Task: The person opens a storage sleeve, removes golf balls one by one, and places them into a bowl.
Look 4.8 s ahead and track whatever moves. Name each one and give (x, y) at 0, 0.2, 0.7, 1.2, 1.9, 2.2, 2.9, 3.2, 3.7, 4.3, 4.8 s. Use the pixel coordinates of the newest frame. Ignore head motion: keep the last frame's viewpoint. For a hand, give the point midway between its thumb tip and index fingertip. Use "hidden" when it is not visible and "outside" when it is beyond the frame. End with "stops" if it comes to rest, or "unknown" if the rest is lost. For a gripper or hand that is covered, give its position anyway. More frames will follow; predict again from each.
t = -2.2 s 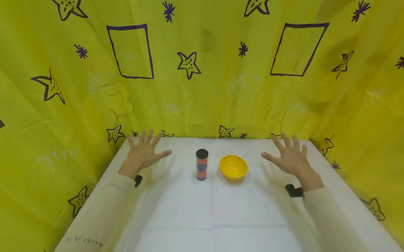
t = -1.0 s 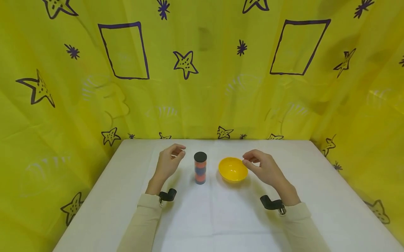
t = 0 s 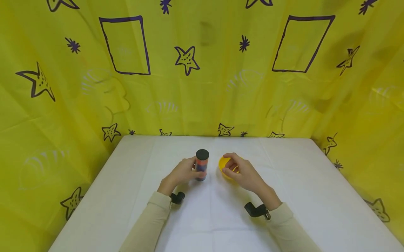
clear plastic tube: (201, 166) (204, 167) (211, 171) (209, 168) (208, 166) (208, 166) (206, 169) (200, 163) (195, 157) stops
black round cap: (203, 154) (207, 158) (221, 169) (220, 166) (222, 165) (222, 166) (220, 169) (221, 170) (209, 185) (211, 191) (209, 194)
orange golf ball: (202, 162) (206, 165) (214, 170) (213, 167) (214, 166) (214, 166) (212, 169) (206, 162) (202, 155) stops
blue golf ball: (201, 168) (204, 170) (209, 171) (204, 168) (204, 166) (204, 167) (202, 169) (196, 165) (191, 159) stops
orange golf ball: (201, 175) (200, 174) (199, 171) (198, 168) (196, 166) (196, 167) (194, 168) (188, 165) (184, 161) stops
left hand: (208, 169) (210, 172) (216, 174) (211, 171) (210, 169) (210, 170) (207, 173) (202, 169) (197, 162) stops
right hand: (226, 165) (225, 164) (224, 165) (222, 167) (223, 166) (223, 168) (222, 172) (223, 173) (212, 186) (214, 192) (213, 195)

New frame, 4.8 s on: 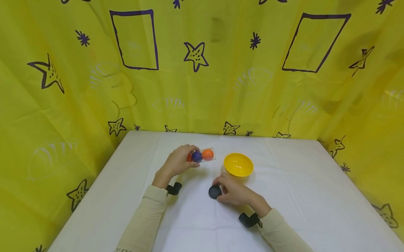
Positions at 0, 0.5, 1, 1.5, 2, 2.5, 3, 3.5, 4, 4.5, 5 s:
clear plastic tube: (201, 155) (203, 157) (206, 157) (209, 160) stops
orange golf ball: (208, 155) (210, 155) (214, 157) (218, 161) (220, 162) (224, 163) (225, 163) (226, 163) (227, 163) (229, 162) (231, 160)
blue golf ball: (197, 157) (199, 157) (202, 158) (206, 160) (207, 160) (212, 161) stops
orange golf ball: (190, 157) (192, 158) (193, 158) (196, 160) (197, 159) (201, 159) (201, 159) (202, 158) (203, 159) (203, 158) (197, 157)
left hand: (202, 159) (204, 160) (207, 161) (211, 163) stops
right hand: (218, 193) (218, 192) (225, 173) (227, 166) (227, 165) (226, 167) (228, 166) (229, 166) (229, 165) (231, 165) (235, 163)

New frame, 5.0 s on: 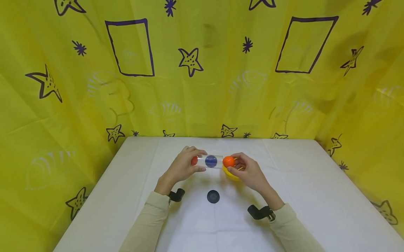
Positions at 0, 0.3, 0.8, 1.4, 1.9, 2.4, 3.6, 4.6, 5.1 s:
orange golf ball: (229, 162) (233, 159) (242, 155) (246, 156) (247, 158) (245, 161) (241, 167) (238, 172) (238, 172)
blue golf ball: (211, 161) (205, 160) (203, 160) (203, 160) (203, 160) (203, 160) (204, 162) stops
right hand: (232, 164) (237, 161) (245, 157) (250, 156) (250, 159) (249, 162) (244, 168) (250, 158) (235, 164)

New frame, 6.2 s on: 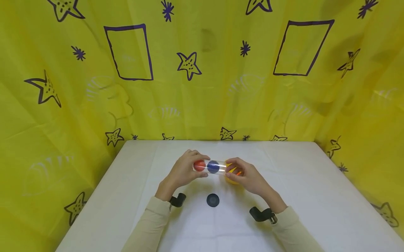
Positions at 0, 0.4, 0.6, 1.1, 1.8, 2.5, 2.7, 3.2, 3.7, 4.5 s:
blue golf ball: (213, 167) (224, 168) (226, 167) (228, 168) (232, 165) (240, 159) (242, 159) (244, 159) (244, 163) (243, 166)
orange golf ball: (199, 166) (211, 166) (214, 166) (216, 166) (216, 166) (215, 165) (215, 165) (214, 164) (213, 164) (211, 164)
right hand: (228, 171) (229, 170) (229, 170) (230, 169) (235, 167) (243, 160) (245, 159) (248, 160) (248, 163) (247, 166)

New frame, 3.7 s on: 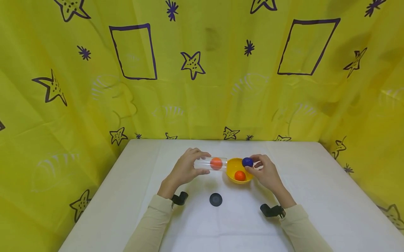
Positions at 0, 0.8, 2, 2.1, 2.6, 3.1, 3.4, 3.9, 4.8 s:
blue golf ball: (247, 162) (246, 166) (237, 171) stops
orange golf ball: (216, 164) (214, 164) (216, 164) (216, 164) (216, 164) (217, 163) (218, 164) (225, 166) (232, 166)
right hand: (251, 163) (250, 166) (252, 165) (252, 165) (254, 161) (247, 161) (238, 166) (233, 169) (234, 169)

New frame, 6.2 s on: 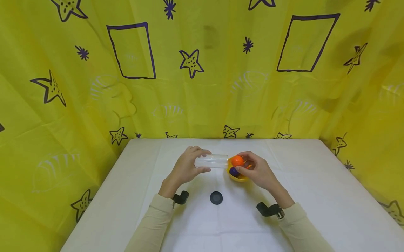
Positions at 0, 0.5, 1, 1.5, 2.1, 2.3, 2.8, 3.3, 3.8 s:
orange golf ball: (237, 162) (244, 158) (248, 158) (251, 160) (252, 163) (251, 165) (250, 168) (248, 171) (242, 175)
right hand: (239, 164) (246, 160) (250, 159) (253, 162) (253, 164) (253, 166) (251, 170) stops

